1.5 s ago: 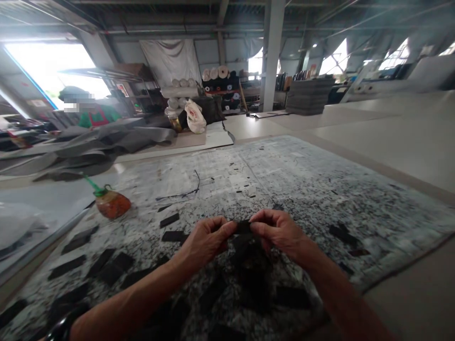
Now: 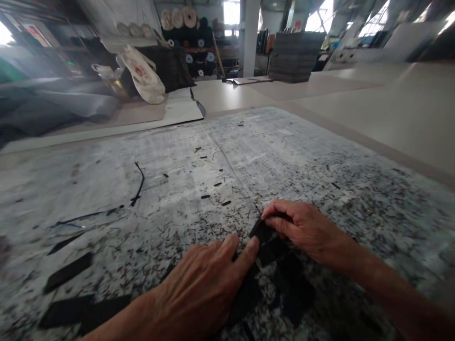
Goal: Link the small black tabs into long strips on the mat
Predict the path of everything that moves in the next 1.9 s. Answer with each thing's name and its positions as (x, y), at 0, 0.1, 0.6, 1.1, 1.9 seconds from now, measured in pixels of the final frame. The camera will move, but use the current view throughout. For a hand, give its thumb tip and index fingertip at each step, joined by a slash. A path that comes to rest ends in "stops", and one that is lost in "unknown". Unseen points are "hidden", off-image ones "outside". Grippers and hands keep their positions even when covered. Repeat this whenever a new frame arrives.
left hand: (223, 275)/(259, 245) (222, 275)/(259, 244) (223, 277)/(260, 242) (223, 277)/(256, 242) (231, 270)/(251, 254)
right hand: (268, 221)/(265, 227) (267, 221)/(264, 226) (267, 219)/(264, 223) (271, 214)/(266, 214) (267, 286)/(254, 239)

